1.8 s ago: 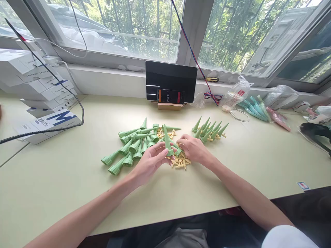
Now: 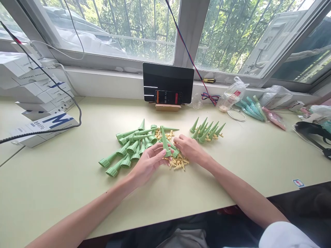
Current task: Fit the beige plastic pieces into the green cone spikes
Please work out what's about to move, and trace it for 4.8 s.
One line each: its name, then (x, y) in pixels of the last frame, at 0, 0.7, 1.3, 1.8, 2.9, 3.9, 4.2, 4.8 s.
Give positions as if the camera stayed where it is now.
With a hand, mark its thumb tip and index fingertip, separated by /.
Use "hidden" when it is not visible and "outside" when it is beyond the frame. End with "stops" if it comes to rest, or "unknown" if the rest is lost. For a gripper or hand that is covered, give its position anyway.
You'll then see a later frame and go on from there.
right hand: (176, 144)/(176, 146) (178, 146)/(177, 148) (178, 147)/(174, 149) (178, 147)/(174, 149) (176, 147)/(176, 151) (180, 147)/(182, 157) (179, 147)/(187, 157) (175, 147)/(174, 146)

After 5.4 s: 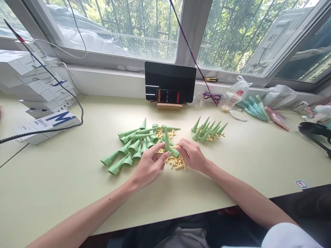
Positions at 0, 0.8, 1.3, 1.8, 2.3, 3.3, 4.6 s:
green cone spike: (167, 142) (168, 144) (165, 140) (166, 140) (169, 145) (171, 149) (169, 147)
left hand: (171, 153)/(173, 145) (173, 157)/(173, 145) (171, 151)/(171, 144) (170, 151)/(170, 149) (173, 157)/(171, 149) (171, 155)/(175, 147) (172, 156)/(171, 160)
right hand: (178, 148)/(177, 152) (179, 147)/(181, 154) (175, 150)/(173, 144) (177, 150)/(174, 147) (178, 149)/(180, 154) (178, 148)/(182, 158) (177, 152)/(179, 157)

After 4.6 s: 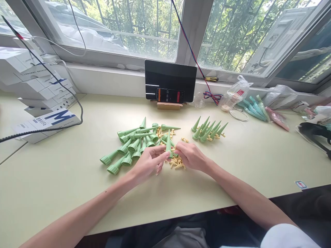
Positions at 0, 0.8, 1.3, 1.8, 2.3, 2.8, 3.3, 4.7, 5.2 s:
left hand: (172, 155)/(170, 160) (172, 155)/(174, 145) (166, 153)/(176, 148) (167, 154)/(176, 149) (174, 156)/(174, 154) (172, 154)/(171, 146) stops

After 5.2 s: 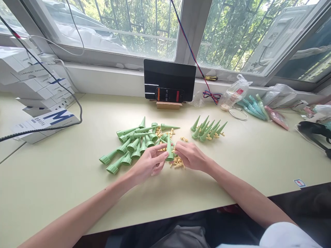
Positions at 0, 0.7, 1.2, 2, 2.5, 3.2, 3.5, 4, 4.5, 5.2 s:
green cone spike: (169, 149) (170, 148) (170, 146) (169, 145) (176, 153) (168, 144) (168, 147) (168, 145) (178, 157) (169, 146)
left hand: (171, 152)/(171, 144) (168, 156)/(174, 140) (169, 156)/(171, 140) (170, 155)/(170, 139) (164, 154)/(177, 146) (170, 156)/(170, 143) (172, 156)/(173, 144) (171, 155)/(173, 140) (164, 157)/(178, 148) (172, 157)/(171, 144)

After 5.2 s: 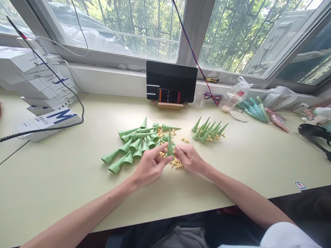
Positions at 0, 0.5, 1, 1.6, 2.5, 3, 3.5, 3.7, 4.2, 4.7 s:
beige plastic piece: hidden hidden hidden hidden (173, 160) (173, 160) (173, 160) (173, 159) (172, 156) (171, 153)
left hand: (173, 157)/(172, 144) (174, 156)/(176, 148) (169, 156)/(178, 146) (174, 158)/(174, 144) (173, 155)/(178, 147) (174, 155)/(181, 149) (174, 156)/(181, 152) (174, 155)/(181, 153) (171, 151)/(178, 145) (171, 149)/(177, 145)
right hand: (175, 148)/(181, 159) (177, 153)/(181, 160) (173, 148)/(182, 158) (175, 150)/(182, 159) (170, 158)/(179, 166) (170, 157)/(179, 166) (171, 158)/(179, 166) (171, 157)/(179, 166) (168, 162)/(179, 164) (185, 145)/(184, 155)

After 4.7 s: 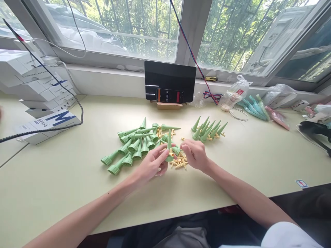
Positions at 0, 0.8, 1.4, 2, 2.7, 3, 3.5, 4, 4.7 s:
green cone spike: (170, 147) (177, 148) (182, 139) (178, 139) stops
left hand: (171, 150)/(177, 145) (175, 156)/(175, 151) (172, 155)/(175, 154) stops
right hand: (185, 145)/(183, 155) (186, 137)/(185, 141) (188, 132)/(186, 135) (180, 137)/(180, 139) (187, 133)/(188, 136) (192, 134)/(198, 148) (183, 154)/(186, 158) (178, 163)/(184, 163) (179, 155)/(183, 158)

